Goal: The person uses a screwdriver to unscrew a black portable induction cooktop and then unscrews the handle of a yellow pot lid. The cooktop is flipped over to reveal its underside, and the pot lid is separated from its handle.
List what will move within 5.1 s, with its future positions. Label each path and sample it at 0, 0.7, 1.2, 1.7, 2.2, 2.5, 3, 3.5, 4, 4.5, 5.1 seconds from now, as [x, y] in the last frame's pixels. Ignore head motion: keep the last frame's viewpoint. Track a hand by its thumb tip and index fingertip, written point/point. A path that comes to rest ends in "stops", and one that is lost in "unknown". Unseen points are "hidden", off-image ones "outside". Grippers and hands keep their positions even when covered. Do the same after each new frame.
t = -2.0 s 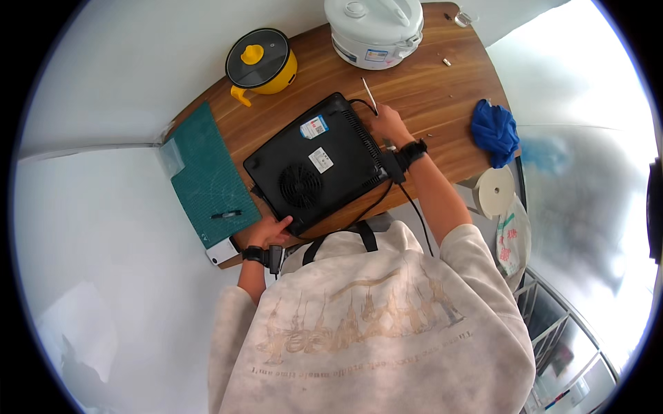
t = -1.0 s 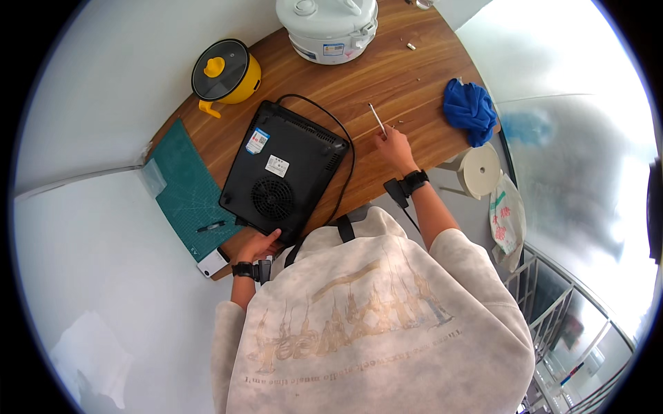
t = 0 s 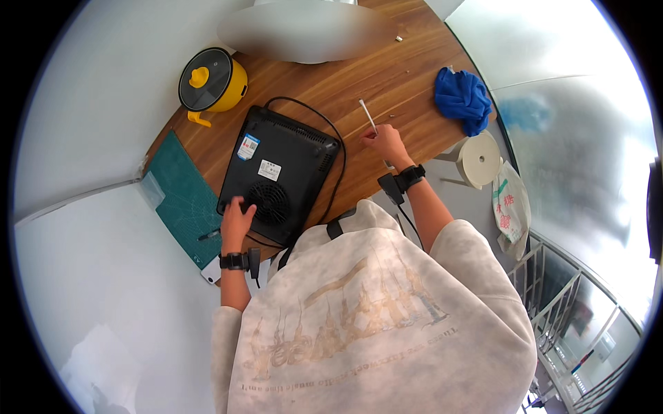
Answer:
gray-handled screwdriver: [376, 131] [351, 131] [353, 131] [355, 133] [354, 132] [353, 133] [351, 132] [368, 146] [370, 155] [377, 143] [368, 129]
left hand: [254, 207]/[240, 198] [269, 199]/[234, 173] stops
right hand: [364, 140]/[364, 137] [340, 144]/[340, 141] [339, 145]/[341, 144] [341, 143]/[341, 143] [340, 142]/[341, 144] [338, 144]/[341, 144] [337, 144]/[341, 144] [355, 151]/[359, 151] [369, 160]/[366, 152] [387, 147]/[379, 137] [381, 127]/[369, 126]

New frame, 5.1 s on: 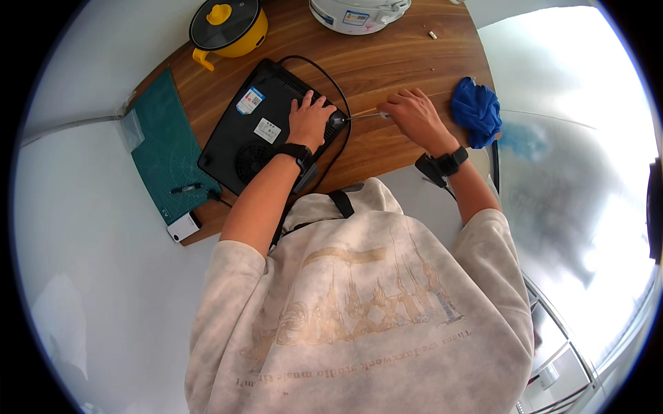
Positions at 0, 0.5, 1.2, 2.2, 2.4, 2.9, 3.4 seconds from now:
gray-handled screwdriver: [383, 114] [379, 111] [367, 105] [369, 145] [383, 140] [391, 111] [375, 101]
right hand: [397, 116]/[385, 111] [390, 110]/[379, 108] [369, 109]/[370, 110] [369, 149]/[368, 151] [388, 149]/[387, 139] [406, 113]/[399, 111] [392, 99]/[379, 94]

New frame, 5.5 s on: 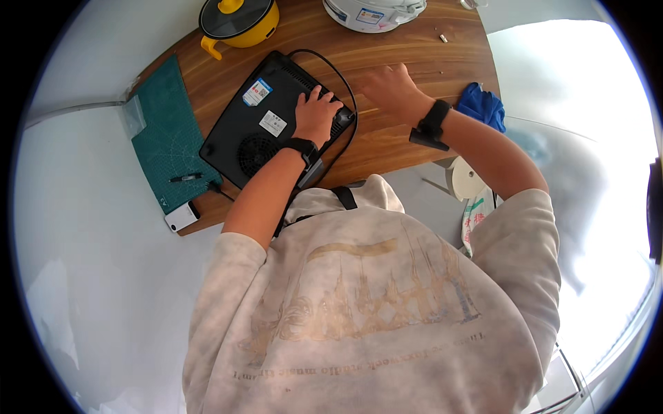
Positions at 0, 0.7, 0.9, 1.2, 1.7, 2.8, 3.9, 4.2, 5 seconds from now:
gray-handled screwdriver: [375, 94] [344, 148] [347, 151] [391, 141] [393, 116] [379, 114] [378, 117] [365, 124] [357, 116]
right hand: [376, 94]/[375, 94] [341, 137]/[336, 146] [347, 142]/[338, 148] [392, 148]/[396, 139] [405, 126]/[396, 113] [378, 121]/[377, 121] [387, 129]/[385, 110] [373, 136]/[375, 124] [358, 116]/[368, 105]

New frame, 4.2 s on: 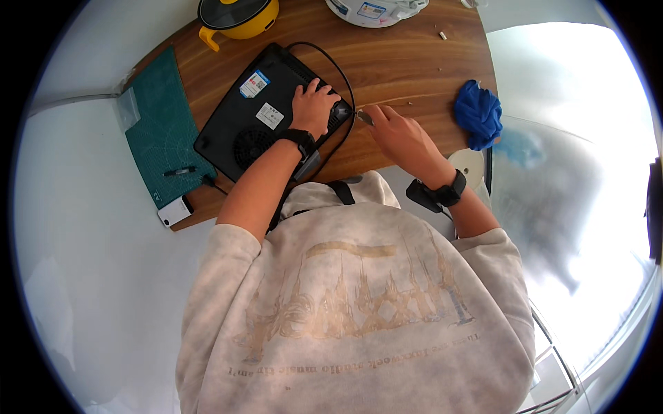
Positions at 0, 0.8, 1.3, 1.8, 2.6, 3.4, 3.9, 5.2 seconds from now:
gray-handled screwdriver: [365, 117] [356, 109] [383, 119] [391, 111] [379, 97] [367, 135] [355, 150] [377, 88]
right hand: [372, 130]/[374, 118] [358, 109]/[368, 98] [385, 124]/[397, 116] [400, 118]/[396, 107] [384, 100]/[386, 101] [369, 149]/[368, 144] [349, 140]/[345, 145] [381, 92]/[381, 94]

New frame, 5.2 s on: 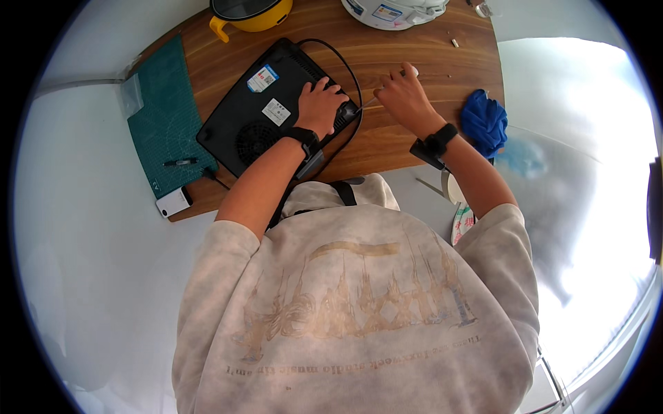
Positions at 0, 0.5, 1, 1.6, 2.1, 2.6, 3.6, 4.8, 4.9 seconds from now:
gray-handled screwdriver: [385, 91] [380, 90] [380, 133] [350, 147] [347, 147] [342, 123] [396, 112] [375, 142] [370, 147]
right hand: [389, 95]/[389, 97] [385, 96]/[384, 96] [380, 140]/[386, 139] [342, 130]/[341, 142] [345, 126]/[337, 137] [355, 111]/[340, 112] [403, 119]/[398, 116] [368, 142]/[376, 140] [363, 145]/[369, 144]

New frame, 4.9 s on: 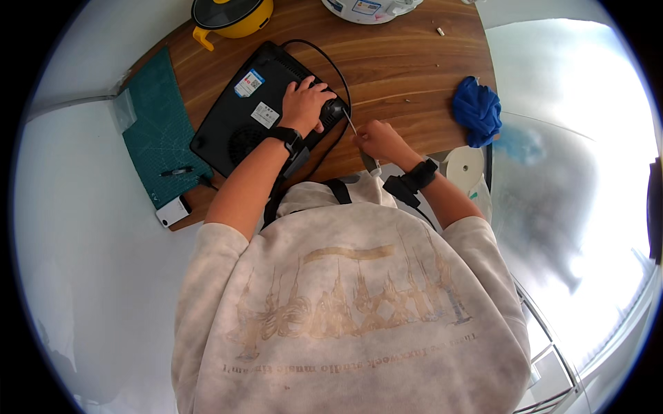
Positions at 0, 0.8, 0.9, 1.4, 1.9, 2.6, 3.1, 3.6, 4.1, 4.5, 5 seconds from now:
gray-handled screwdriver: [363, 143] [385, 114] [382, 121] [381, 115] [375, 114] [338, 148] [363, 149] [375, 124] [389, 115] [388, 106] [385, 101]
left hand: [313, 128]/[331, 96] [312, 128]/[332, 96] [313, 128]/[331, 96] [313, 128]/[331, 96] [313, 128]/[331, 96] [312, 127]/[331, 96] [318, 125]/[335, 95] [316, 127]/[332, 97] [307, 122]/[317, 85] [312, 128]/[318, 82] [317, 124]/[322, 82]
right hand: [355, 141]/[361, 139] [385, 116]/[387, 114] [382, 123]/[386, 124] [383, 120]/[379, 114] [378, 121]/[380, 122] [333, 132]/[330, 141] [363, 137]/[357, 144] [373, 124]/[374, 131] [388, 122]/[385, 114] [388, 113]/[384, 104] [389, 111]/[385, 103]

